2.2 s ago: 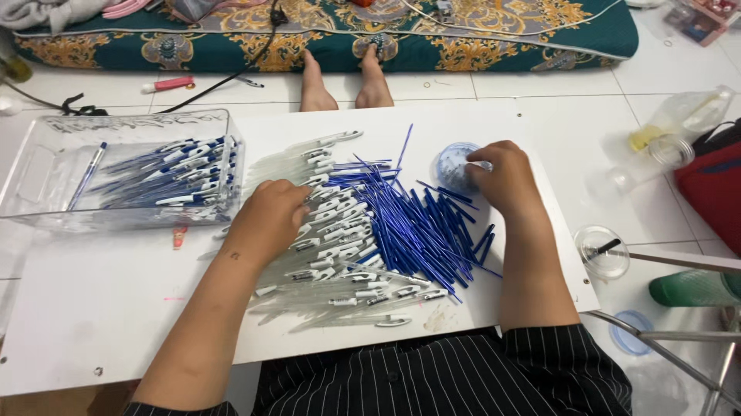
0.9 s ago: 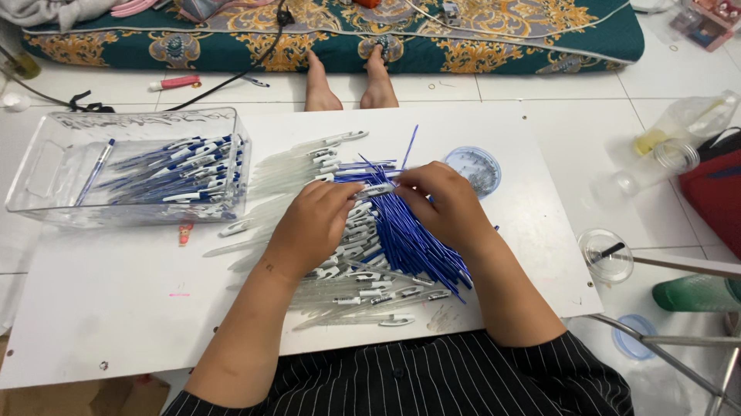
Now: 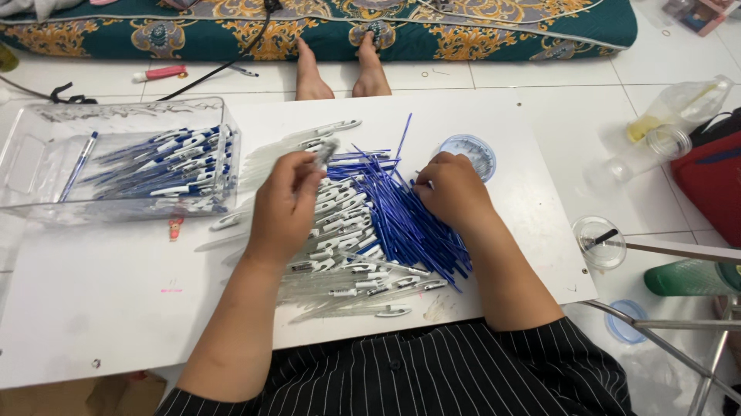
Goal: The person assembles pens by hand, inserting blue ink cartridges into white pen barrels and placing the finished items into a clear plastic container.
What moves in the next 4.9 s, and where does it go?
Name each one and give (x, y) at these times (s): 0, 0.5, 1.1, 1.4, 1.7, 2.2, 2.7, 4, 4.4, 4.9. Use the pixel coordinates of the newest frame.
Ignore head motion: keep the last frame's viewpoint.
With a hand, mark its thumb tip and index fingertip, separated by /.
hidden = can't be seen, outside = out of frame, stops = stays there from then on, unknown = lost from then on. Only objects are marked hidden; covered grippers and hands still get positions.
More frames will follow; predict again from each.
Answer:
clear pen barrel with white clip: (317, 159) (328, 166) (328, 171) (343, 179) (357, 194) (313, 154) (337, 168) (345, 179) stops
thin blue ink cartridge: hidden hidden (373, 161) (384, 171) (366, 192) (317, 150) hidden hidden hidden hidden
left hand: (316, 173)/(312, 156) (326, 173)/(329, 158) (324, 174)/(333, 159) (332, 182)/(345, 170) (341, 198)/(358, 189) (310, 170)/(309, 151) (330, 175)/(336, 162) (336, 186)/(346, 172) stops
right hand: (418, 186)/(417, 180) (391, 192)/(394, 187) (410, 168)/(405, 168) (394, 174)/(393, 173) (382, 194)/(380, 179) (439, 155)/(439, 147) (412, 186)/(419, 181) (386, 176)/(395, 153) (392, 169)/(386, 165) (388, 166)/(383, 161)

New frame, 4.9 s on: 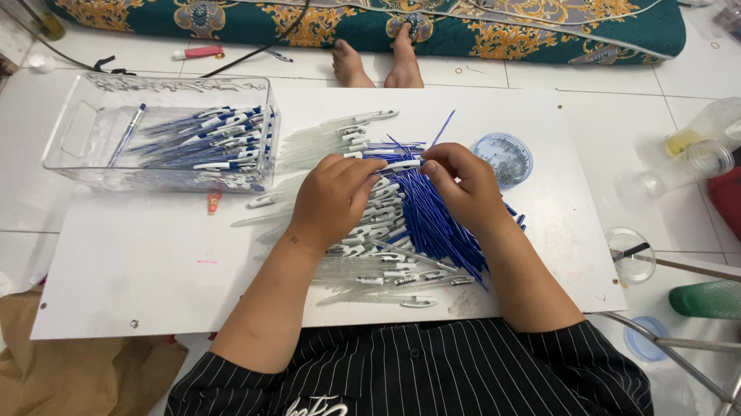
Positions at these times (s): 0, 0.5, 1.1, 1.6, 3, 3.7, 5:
clear pen barrel with white clip: (384, 168) (250, 108) hidden hidden hidden hidden hidden
clear pen barrel with white clip: hidden hidden hidden (354, 280) (368, 250) (376, 183) (375, 182)
dark blue pen plunger: (423, 162) (286, 90) hidden hidden hidden hidden hidden
left hand: (375, 175)/(385, 162) (231, 128)/(237, 108) (317, 237)/(323, 235) (353, 286)/(352, 280) (371, 249)/(370, 247) (376, 187)/(372, 188) (369, 183)/(374, 183)
right hand: (428, 161)/(423, 156) (470, 140)/(469, 135) (531, 134)/(526, 138) (490, 170)/(484, 162) (489, 141)/(500, 163) (492, 148)/(500, 169) (506, 163)/(506, 158)

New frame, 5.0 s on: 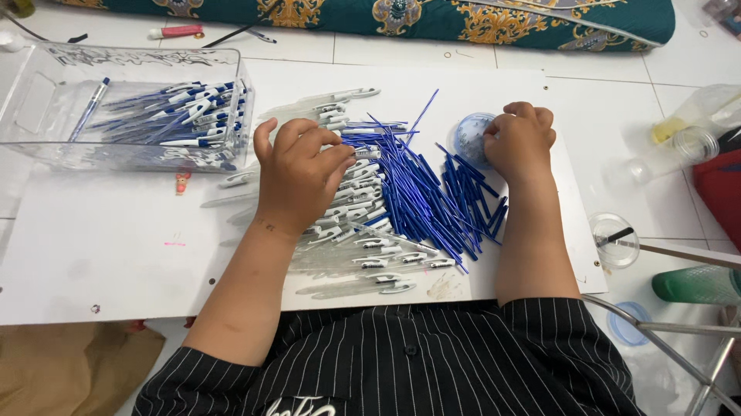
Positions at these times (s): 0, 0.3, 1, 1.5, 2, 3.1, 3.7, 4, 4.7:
clear pen barrel with white clip: (351, 155) (352, 152) (356, 158) (355, 154) (328, 134) (351, 158) (329, 139) (338, 147) (346, 159)
thin blue ink cartridge: hidden hidden hidden hidden hidden (382, 153) (331, 138) (338, 147) hidden
left hand: (345, 156)/(349, 155) (348, 155)/(349, 152) (351, 166)/(354, 158) (356, 162)/(359, 143) (334, 142)/(329, 126) (346, 164)/(350, 151) (338, 146)/(331, 134) (345, 152)/(340, 139) (349, 164)/(351, 151)
right hand: (491, 141)/(491, 136) (494, 117)/(491, 114) (400, 153)/(393, 151) (395, 148)/(391, 135) (409, 169)/(410, 163) (392, 157)/(393, 152) (438, 166)/(437, 157) (431, 164)/(434, 159) (405, 157)/(399, 154)

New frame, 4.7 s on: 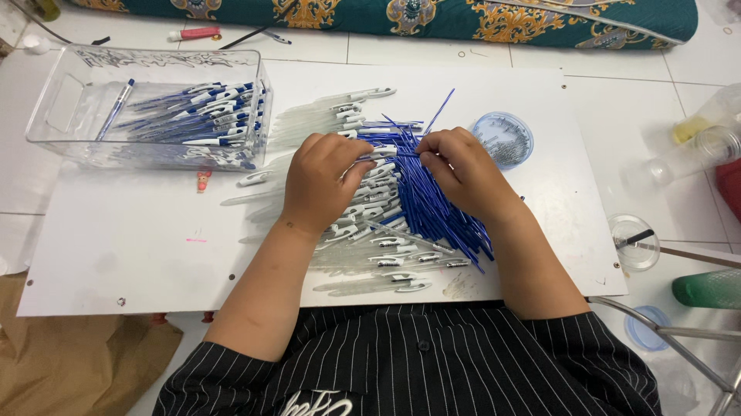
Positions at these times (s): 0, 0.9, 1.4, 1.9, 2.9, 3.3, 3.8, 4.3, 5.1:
clear pen barrel with white clip: (366, 156) (374, 166) (367, 157) (378, 160) (387, 167) (383, 163) (389, 162) (379, 157) (283, 103)
dark blue pen plunger: (409, 154) (409, 163) (407, 152) (409, 160) (418, 164) (415, 158) (420, 155) (418, 149) (322, 86)
left hand: (369, 162)/(371, 148) (376, 171)/(380, 156) (369, 165)/(369, 150) (377, 169)/(377, 155) (382, 171)/(384, 161) (381, 169)/(381, 158) (389, 168)/(389, 157) (386, 164)/(383, 145) (295, 109)/(282, 94)
right hand: (425, 155)/(419, 151) (419, 150)/(409, 141) (424, 143)/(413, 143) (414, 153)/(408, 159) (421, 143)/(415, 186) (422, 148)/(418, 156) (426, 147)/(421, 154) (430, 143)/(426, 146) (542, 101)/(542, 103)

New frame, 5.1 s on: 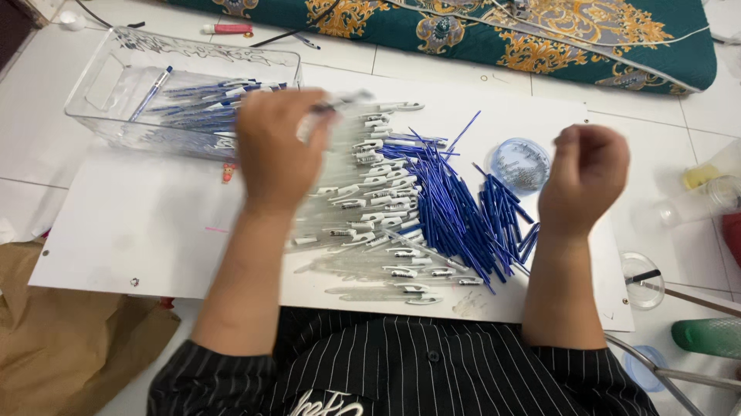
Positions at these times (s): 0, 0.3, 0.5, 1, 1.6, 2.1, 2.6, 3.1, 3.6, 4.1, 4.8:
clear pen barrel with white clip: (324, 106) (256, 97) hidden hidden hidden hidden hidden hidden hidden hidden hidden
clear pen barrel with white clip: hidden hidden hidden (343, 187) (364, 171) (366, 166) (412, 169) (421, 174) (413, 163) (408, 165) (407, 173)
thin blue ink cartridge: hidden hidden hidden hidden hidden hidden hidden hidden hidden (432, 165) (421, 176)
dark blue pen plunger: (364, 95) (285, 87) hidden hidden hidden hidden hidden hidden hidden hidden hidden
left hand: (335, 113)/(325, 97) (266, 114)/(260, 93) (352, 179)/(345, 161) (341, 192)/(346, 181) (361, 174)/(367, 165) (361, 171)/(367, 161) (412, 175)/(422, 163) (421, 176)/(429, 164) (417, 170)/(422, 153) (411, 168)/(418, 155) (402, 173)/(413, 164)
right hand: (573, 132)/(573, 135) (554, 133)/(556, 134) (555, 137)/(555, 139) (520, 164)/(520, 155) (524, 166)/(523, 159) (529, 156)/(532, 152) (451, 171)/(447, 166) (453, 173)/(446, 168) (441, 174)/(448, 173) (442, 168)/(441, 170) (437, 179)/(430, 173)

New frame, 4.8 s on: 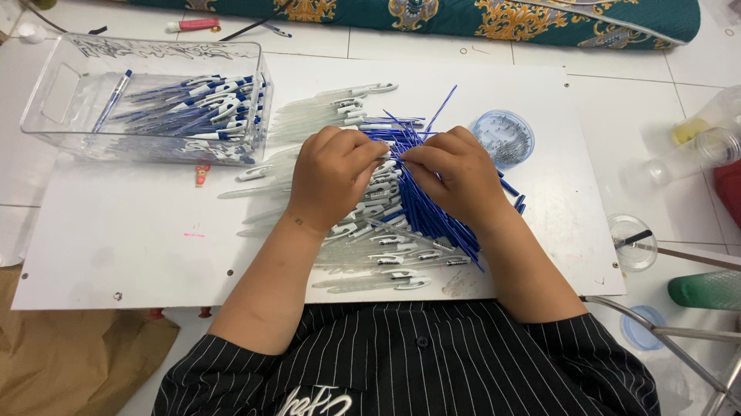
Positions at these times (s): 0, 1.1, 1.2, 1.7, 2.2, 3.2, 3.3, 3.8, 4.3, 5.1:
clear pen barrel with white clip: (380, 157) (356, 129) (360, 135) (373, 149) (384, 158) (383, 167) (378, 163) (388, 168) (236, 93) (138, 94)
dark blue pen plunger: hidden hidden hidden hidden (412, 154) (412, 163) (410, 157) (340, 120) (272, 83) (162, 73)
left hand: (375, 157)/(385, 147) (360, 133)/(361, 118) (368, 138)/(367, 122) (373, 156)/(384, 134) (388, 165)/(391, 148) (389, 177)/(401, 140) (383, 172)/(395, 133) (392, 172)/(402, 150) (253, 98)/(254, 79) (292, 194)/(297, 184)
right hand: (411, 160)/(403, 155) (476, 148)/(482, 141) (473, 154)/(482, 148) (457, 136)/(457, 137) (421, 146)/(414, 146) (416, 148)/(410, 139) (417, 159)/(420, 148) (418, 146)/(411, 168) (468, 127)/(463, 130) (504, 136)/(503, 126)

